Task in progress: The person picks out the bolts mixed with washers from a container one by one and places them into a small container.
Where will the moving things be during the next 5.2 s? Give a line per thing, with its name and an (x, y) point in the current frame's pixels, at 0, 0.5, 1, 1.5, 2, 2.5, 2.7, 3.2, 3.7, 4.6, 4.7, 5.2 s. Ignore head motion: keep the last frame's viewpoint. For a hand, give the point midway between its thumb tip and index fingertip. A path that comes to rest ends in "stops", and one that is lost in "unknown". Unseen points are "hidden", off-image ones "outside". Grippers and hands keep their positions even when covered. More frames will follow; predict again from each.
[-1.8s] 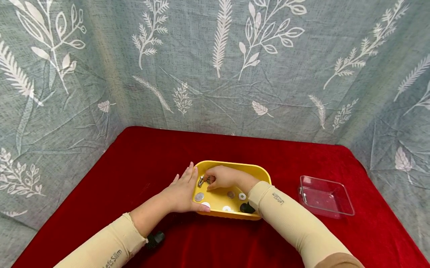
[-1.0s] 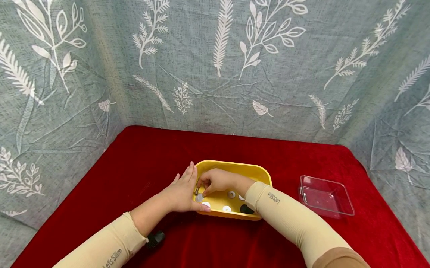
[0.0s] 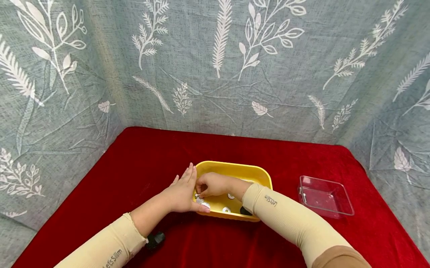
short silver bolt: (198, 196) (202, 189) (207, 185) (207, 188) (209, 185) (209, 179) (209, 184) (210, 190) (210, 190) (211, 189) (211, 189) (208, 183)
right hand: (192, 193) (197, 187) (198, 187) (200, 189) (201, 187) (201, 179) (202, 174) (203, 179) (201, 188) (202, 188) (203, 187) (201, 182)

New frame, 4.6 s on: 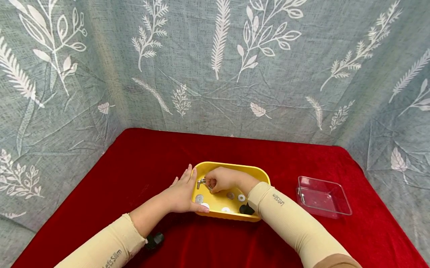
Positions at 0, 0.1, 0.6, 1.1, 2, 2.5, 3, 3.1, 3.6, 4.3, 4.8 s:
short silver bolt: (210, 190) (210, 190) (207, 184) (213, 174) (248, 160) (279, 159) (309, 164) (312, 166) (324, 178) (308, 200) (308, 200)
right hand: (202, 189) (202, 188) (200, 183) (206, 175) (239, 162) (269, 160) (297, 165) (300, 168) (313, 179) (314, 182) (311, 178)

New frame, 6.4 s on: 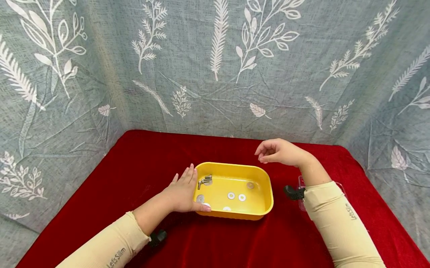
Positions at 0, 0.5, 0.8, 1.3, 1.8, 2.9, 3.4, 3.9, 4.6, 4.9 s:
right hand: (248, 157) (226, 162) (215, 168) (205, 179) (204, 182) (203, 185) (198, 183) (197, 185) (200, 184) (199, 180)

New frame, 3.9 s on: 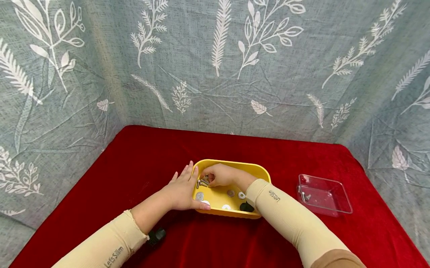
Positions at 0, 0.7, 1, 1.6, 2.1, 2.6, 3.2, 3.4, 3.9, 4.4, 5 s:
long silver bolt: (206, 180) (206, 179) (207, 176) (210, 169) (233, 168) (269, 160) (304, 162) (310, 166) (318, 176) (316, 199) (316, 199)
right hand: (197, 181) (199, 180) (199, 176) (202, 170) (224, 168) (257, 162) (291, 163) (297, 167) (306, 176) (308, 177) (302, 170)

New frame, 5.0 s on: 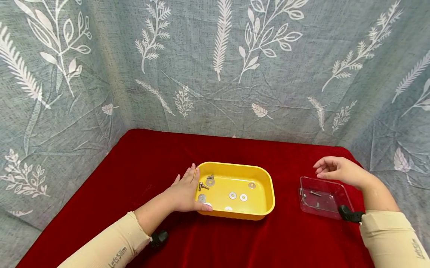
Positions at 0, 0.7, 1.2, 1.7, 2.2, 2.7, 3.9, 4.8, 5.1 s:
right hand: (304, 172) (275, 158) (241, 160) (216, 170) (202, 181) (197, 184) stops

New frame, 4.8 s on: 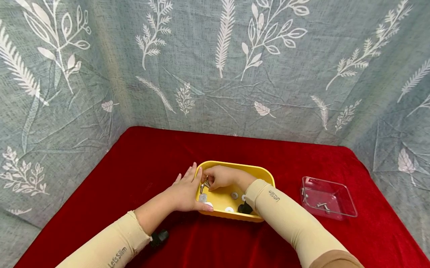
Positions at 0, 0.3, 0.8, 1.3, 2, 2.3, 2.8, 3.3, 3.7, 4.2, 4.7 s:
short silver bolt: (207, 185) (207, 184) (208, 183) (207, 179) (219, 167) (226, 166) (248, 161) (270, 158) (290, 163) (316, 170) (323, 177)
right hand: (199, 185) (200, 186) (201, 184) (200, 179) (210, 169) (218, 168) (238, 163) (259, 159) (278, 164) (303, 172) (310, 178)

